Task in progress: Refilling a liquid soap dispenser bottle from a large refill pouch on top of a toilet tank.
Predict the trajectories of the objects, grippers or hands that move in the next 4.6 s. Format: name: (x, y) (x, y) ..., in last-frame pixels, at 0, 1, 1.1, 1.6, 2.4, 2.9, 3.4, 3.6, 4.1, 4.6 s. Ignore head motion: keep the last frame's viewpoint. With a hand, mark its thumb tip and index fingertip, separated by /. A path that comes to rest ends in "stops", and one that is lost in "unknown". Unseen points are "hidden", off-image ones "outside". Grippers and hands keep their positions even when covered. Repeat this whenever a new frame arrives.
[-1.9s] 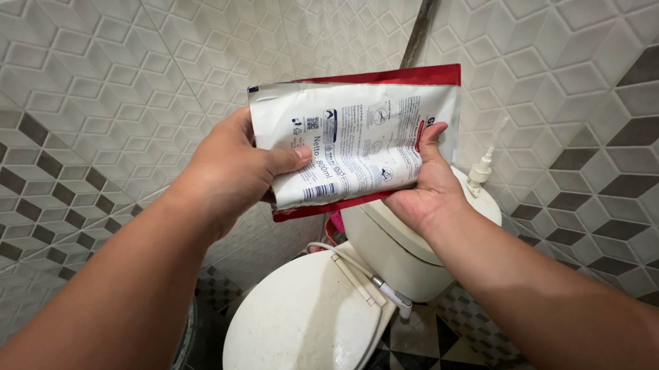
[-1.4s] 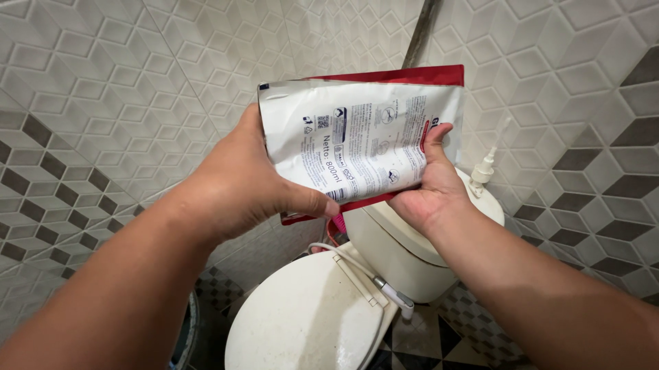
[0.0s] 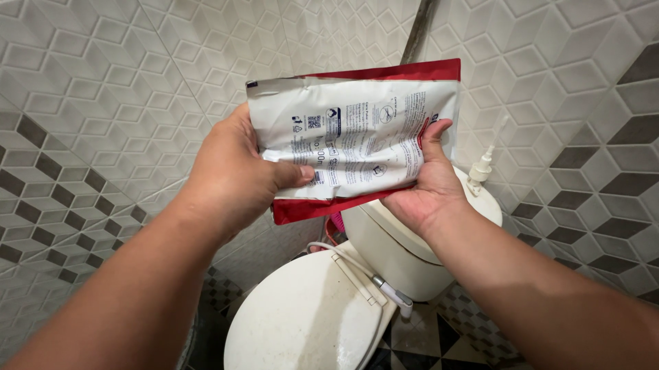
white and red soap refill pouch: (353, 137) (354, 137) (354, 138) (352, 139) (353, 139) (353, 141) (355, 142) (357, 142) (360, 142) (367, 142)
left hand: (309, 172)/(301, 115) (306, 170)/(304, 118) (306, 171)/(305, 116) (306, 171)/(306, 121) (309, 171)/(306, 123) (308, 174)/(306, 123) (310, 174)/(309, 121) (311, 174)/(311, 124) (313, 174)/(312, 121) (319, 174)/(319, 122)
right hand: (448, 114)/(384, 110) (445, 109)/(385, 105) (444, 111)/(387, 106) (439, 109)/(385, 106) (439, 110)/(391, 106) (439, 113)/(390, 108) (440, 114)/(393, 110) (442, 114)/(396, 108) (447, 117)/(399, 110) (454, 119)/(404, 111)

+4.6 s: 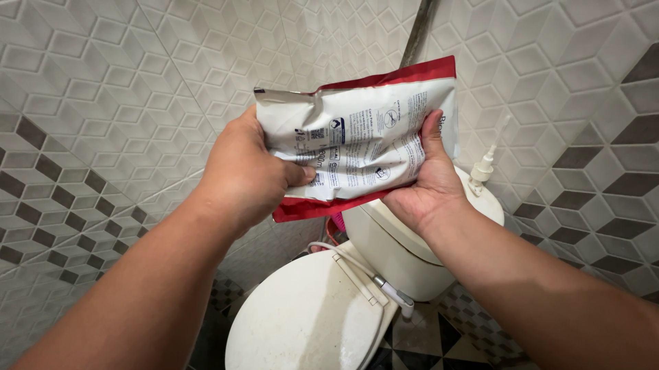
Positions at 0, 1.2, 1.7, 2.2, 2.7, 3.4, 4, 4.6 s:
white and red soap refill pouch: (356, 138) (366, 140) (367, 139) (369, 140) (371, 139) (364, 139) stops
left hand: (312, 174)/(307, 122) (316, 171)/(316, 120) (317, 169)/(317, 117) (321, 171)/(319, 121) (322, 170)/(323, 119) (312, 170)/(315, 114) stops
right hand: (440, 108)/(390, 104) (453, 117)/(404, 108) (454, 119)/(404, 109) (457, 122)/(406, 109) (459, 121)/(407, 109) (452, 120)/(399, 108) stops

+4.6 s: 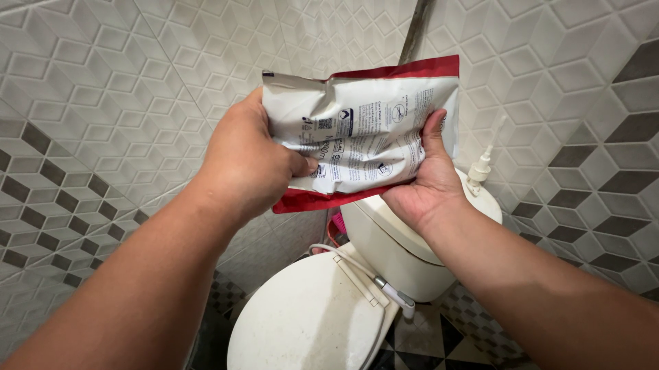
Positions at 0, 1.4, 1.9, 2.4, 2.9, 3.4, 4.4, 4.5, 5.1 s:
white and red soap refill pouch: (359, 131) (362, 126) (366, 126) (361, 121) (363, 115) (355, 114) (352, 111) (354, 112) (362, 115)
left hand: (309, 163)/(310, 109) (312, 157)/(309, 96) (312, 155)/(310, 94) (309, 151)/(309, 83) (310, 147)/(309, 80) (304, 148)/(299, 84) (300, 148)/(296, 84) (303, 147)/(299, 83) (311, 148)/(310, 86)
right hand: (443, 107)/(390, 100) (450, 113)/(391, 102) (455, 115)/(393, 104) (453, 111)/(393, 100) (455, 103)/(390, 94) (447, 103)/(382, 92) (459, 101)/(387, 95) (458, 98)/(389, 91) (475, 93)/(400, 84)

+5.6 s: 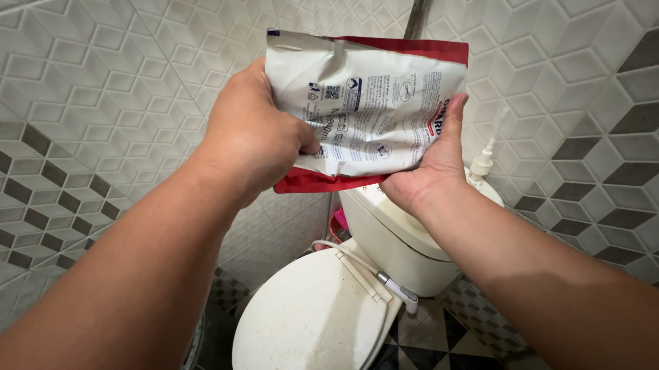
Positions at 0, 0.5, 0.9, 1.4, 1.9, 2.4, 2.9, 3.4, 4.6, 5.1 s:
white and red soap refill pouch: (362, 111) (359, 118) (357, 118) (358, 115) (354, 118) (352, 124) (347, 123) (348, 122) (353, 128) (354, 125)
left hand: (315, 143)/(311, 86) (312, 148)/(305, 93) (310, 132)/(299, 91) (358, 93)/(311, 90) (341, 91)/(302, 97) (338, 96)/(308, 104) (328, 97)/(308, 100) (330, 95)/(309, 99) (333, 104)/(318, 104) (335, 99)/(319, 102)
right hand: (469, 88)/(398, 85) (463, 93)/(395, 92) (460, 95)/(390, 93) (464, 95)/(390, 93) (458, 93)/(382, 93) (456, 94)/(380, 94) (453, 89)/(379, 92) (454, 89)/(379, 91) (454, 97)/(379, 99) (457, 97)/(377, 94)

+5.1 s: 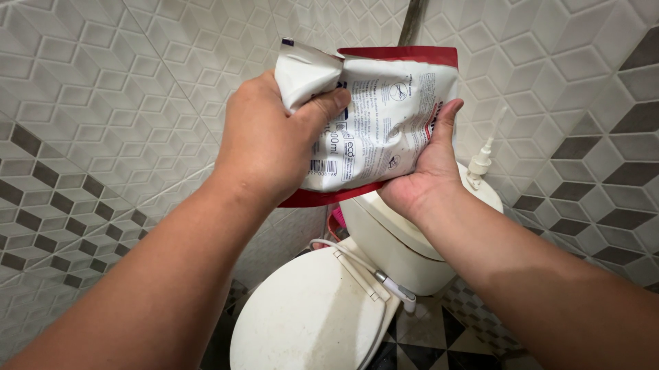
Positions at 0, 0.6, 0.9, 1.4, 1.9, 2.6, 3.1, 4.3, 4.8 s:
white and red soap refill pouch: (360, 121) (364, 119) (366, 114) (366, 109) (365, 106) (362, 107) (365, 106) (361, 110) (360, 112)
left hand: (343, 96)/(327, 97) (348, 95)/(331, 93) (350, 90)/(332, 85) (350, 85)/(333, 78) (351, 82)/(333, 76) (350, 84)/(331, 79) (354, 79)/(339, 74) stops
right hand: (467, 95)/(385, 89) (474, 94)/(389, 90) (476, 92)/(390, 86) (474, 90)/(392, 82) (472, 89)/(389, 84) (471, 91)/(389, 85) (478, 88)/(393, 86) (470, 101)/(394, 105) (460, 107)/(396, 114)

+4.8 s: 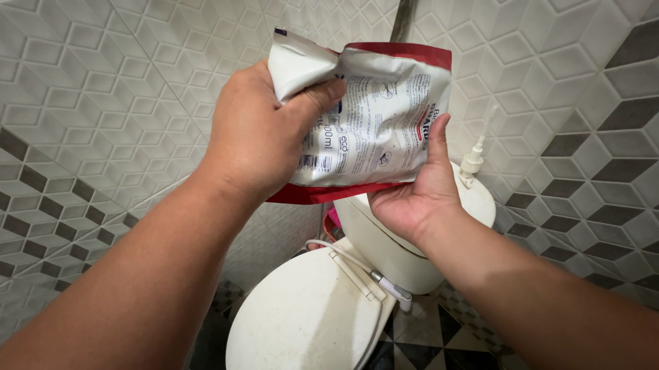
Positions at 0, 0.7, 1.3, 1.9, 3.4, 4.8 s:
white and red soap refill pouch: (350, 117) (341, 112) (345, 106) (345, 110) (342, 122) (332, 111)
left hand: (339, 88)/(329, 83) (327, 81)/(320, 75) (333, 77)/(327, 76) (333, 81)/(325, 82) (332, 94)/(319, 92) (319, 81)/(300, 81)
right hand: (452, 111)/(390, 118) (448, 206)/(407, 227) (513, 160)/(479, 174) (518, 119)/(486, 132) (408, 104)/(397, 98) (400, 102)/(389, 96)

